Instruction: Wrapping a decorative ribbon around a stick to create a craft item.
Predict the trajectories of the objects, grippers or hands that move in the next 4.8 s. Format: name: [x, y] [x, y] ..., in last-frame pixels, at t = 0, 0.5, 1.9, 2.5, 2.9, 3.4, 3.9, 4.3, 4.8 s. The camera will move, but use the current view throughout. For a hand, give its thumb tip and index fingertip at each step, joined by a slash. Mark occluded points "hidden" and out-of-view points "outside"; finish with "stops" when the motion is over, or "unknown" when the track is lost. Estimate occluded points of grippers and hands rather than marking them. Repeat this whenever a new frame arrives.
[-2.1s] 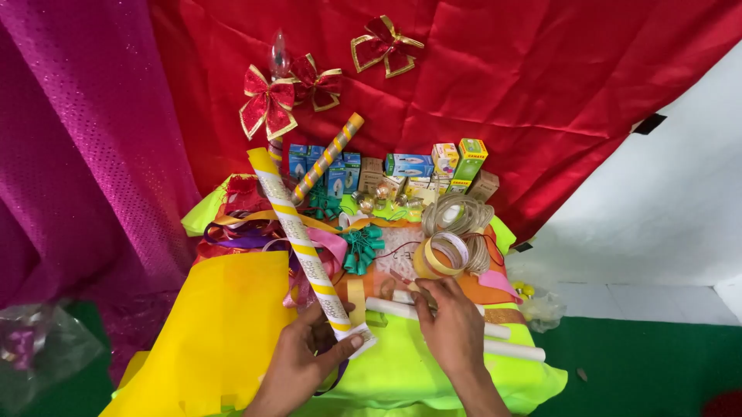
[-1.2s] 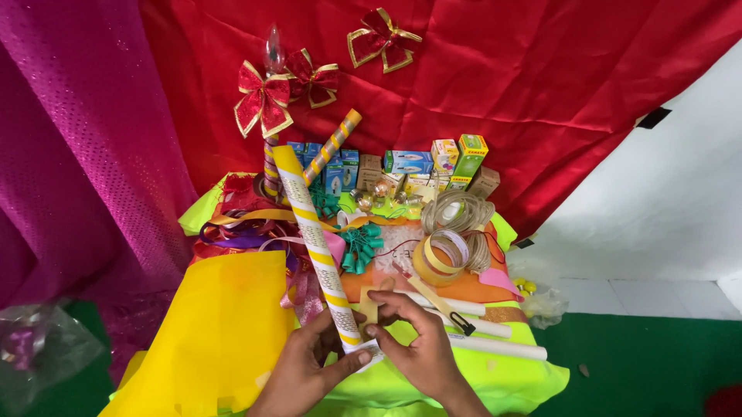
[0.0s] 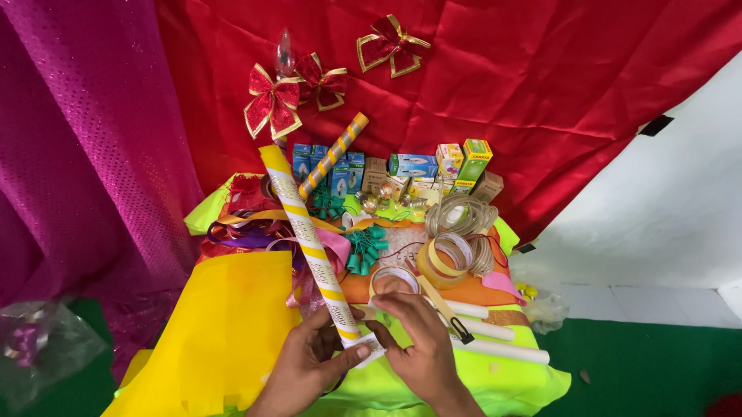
left hand: [369, 350]/[369, 315] [370, 351]/[372, 318] [367, 345]/[355, 324] [366, 344]/[362, 319] [361, 341]/[360, 322] stops
right hand: [376, 320]/[373, 301] [388, 315]/[378, 309] [370, 340]/[373, 304] [367, 333]/[373, 308] stops

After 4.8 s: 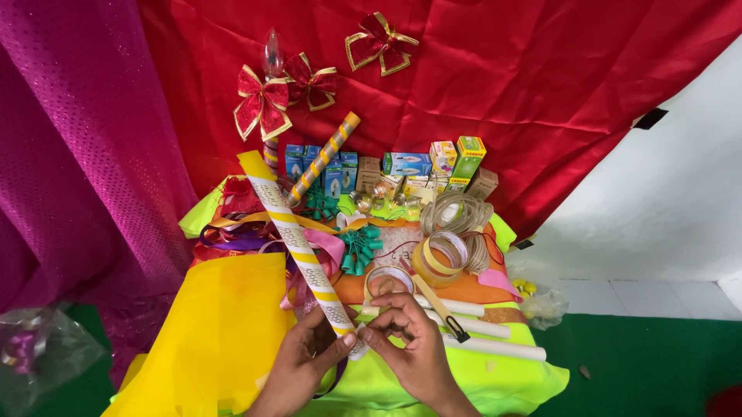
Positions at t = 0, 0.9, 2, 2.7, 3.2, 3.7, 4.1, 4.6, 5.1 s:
yellow and white ribbon-wrapped stick: [299, 249] [298, 251] [298, 252] [295, 254] [277, 254] [277, 256] [276, 257] [262, 264] [263, 264]
small piece of tape: [366, 310] [369, 310] [367, 311] [367, 311] [374, 302] [365, 327] stops
left hand: [355, 339]/[358, 323] [357, 342]/[356, 323] [356, 342]/[356, 323] [357, 344]/[356, 323] [348, 338]/[341, 310] stops
right hand: [362, 333]/[372, 308] [361, 332]/[372, 307] [361, 332]/[369, 309] [361, 330]/[370, 308] [375, 318]/[378, 301] [375, 325]/[372, 318] [371, 326]/[371, 319] [370, 331]/[376, 325] [374, 323]/[372, 316]

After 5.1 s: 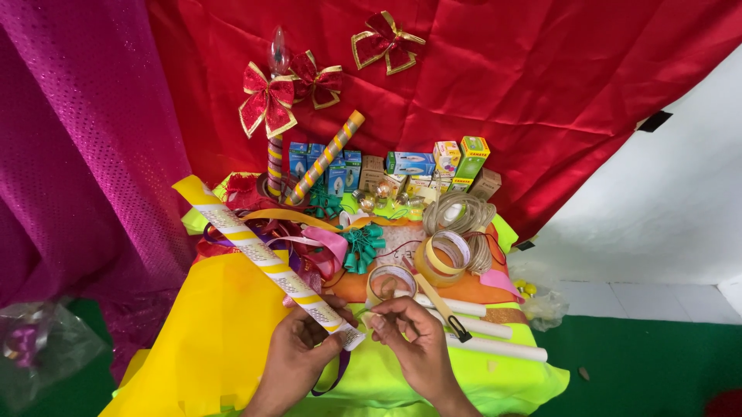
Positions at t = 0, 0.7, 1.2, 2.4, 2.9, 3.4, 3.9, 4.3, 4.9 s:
small piece of tape: [370, 321] [352, 334] [352, 331] [353, 330] [353, 329] [359, 329] stops
left hand: [349, 334]/[343, 307] [354, 335]/[344, 310] [357, 337]/[345, 313] [355, 337]/[348, 313] [357, 337]/[349, 318] [355, 338]/[349, 310] [352, 341]/[351, 307] [361, 344]/[353, 308] [352, 333]/[356, 316]
right hand: [376, 321]/[374, 315] [355, 333]/[359, 333] [358, 330]/[362, 330] [357, 331]/[362, 329] [356, 332]/[361, 330] [356, 337]/[362, 328] [358, 333]/[362, 330] [365, 332]/[367, 329] [365, 326]/[369, 326]

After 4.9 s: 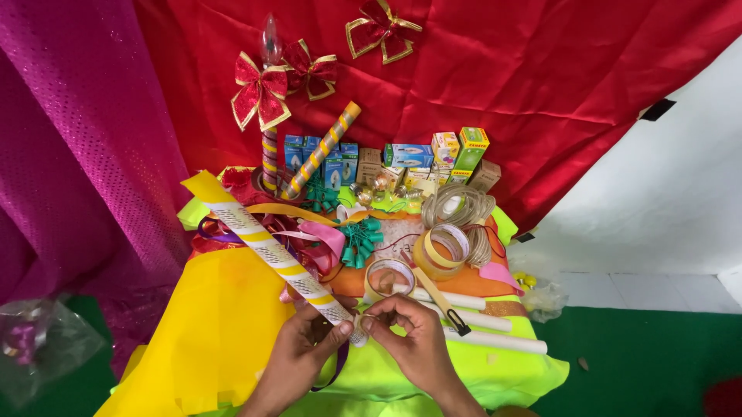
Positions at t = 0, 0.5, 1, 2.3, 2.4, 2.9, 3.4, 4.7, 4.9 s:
yellow and white ribbon-wrapped stick: [277, 256] [265, 275] [279, 259] [283, 257] [282, 257] [276, 255] [277, 256] [282, 221] [290, 221]
left hand: [351, 328]/[355, 311] [355, 333]/[357, 312] [350, 331]/[348, 303] [353, 337]/[324, 268] [352, 336]/[326, 272] [352, 337]/[319, 265] [352, 340]/[320, 266] [357, 337]/[336, 274] [355, 343]/[340, 281]
right hand: [364, 320]/[368, 321] [366, 320]/[370, 319] [364, 322]/[369, 325] [359, 333]/[361, 328] [359, 334]/[361, 329] [359, 332]/[359, 326] [357, 335]/[362, 328] [359, 326]/[359, 319] [360, 329]/[361, 321]

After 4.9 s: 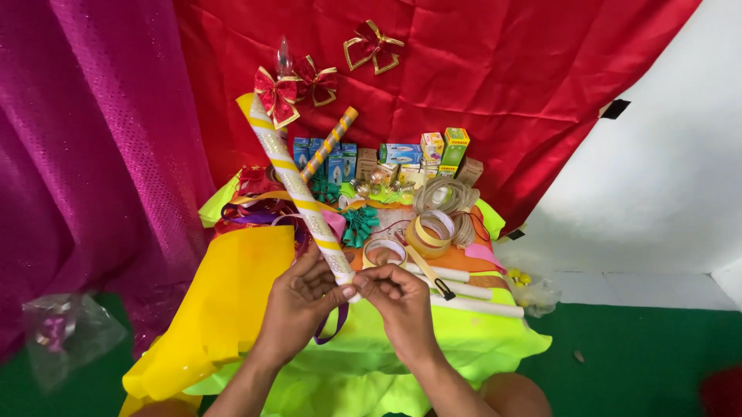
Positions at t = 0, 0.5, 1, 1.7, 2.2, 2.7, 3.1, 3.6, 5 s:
yellow and white ribbon-wrapped stick: [299, 195] [294, 157] [346, 197] [352, 226] [341, 227] [336, 232] [345, 230] [337, 233] [341, 372]
left hand: [352, 293]/[340, 246] [362, 301]/[340, 227] [389, 321]/[391, 265] [373, 324]/[375, 270] [361, 321]/[362, 273] [364, 326]/[354, 265] [366, 334]/[357, 272] [361, 327]/[358, 273] [365, 340]/[350, 323]
right hand: [357, 282]/[358, 277] [372, 289]/[375, 280] [393, 310]/[396, 303] [381, 314]/[388, 310] [373, 311]/[378, 310] [369, 317]/[369, 313] [368, 312]/[373, 314] [368, 314]/[371, 315] [380, 313]/[374, 304]

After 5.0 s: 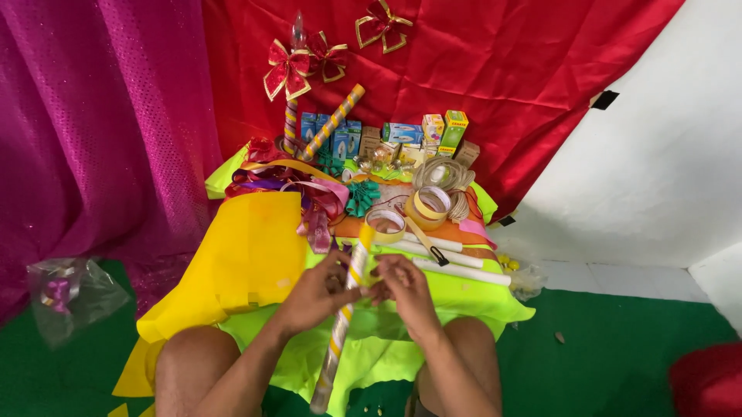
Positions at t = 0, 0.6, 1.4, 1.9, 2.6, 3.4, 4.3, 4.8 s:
yellow and white ribbon-wrapped stick: [343, 319] [346, 340] [344, 336] [336, 329] [339, 325] [307, 238] [328, 241] [317, 238]
narrow roll of beige tape: [385, 226] [385, 226] [385, 226] [385, 226] [385, 226] [385, 226] [374, 210] [379, 219]
left hand: [366, 290]/[353, 276] [375, 311]/[373, 300] [370, 296]/[370, 284] [371, 292]/[365, 274] [369, 291]/[360, 259] [311, 173]/[311, 164] [347, 211]/[348, 203] [334, 211]/[329, 209]
right hand: [380, 270]/[374, 263] [387, 271]/[385, 270] [391, 268]/[389, 261] [383, 277]/[383, 256] [373, 286]/[368, 265] [425, 199]/[427, 189] [368, 220]/[368, 202] [374, 241]/[363, 228]

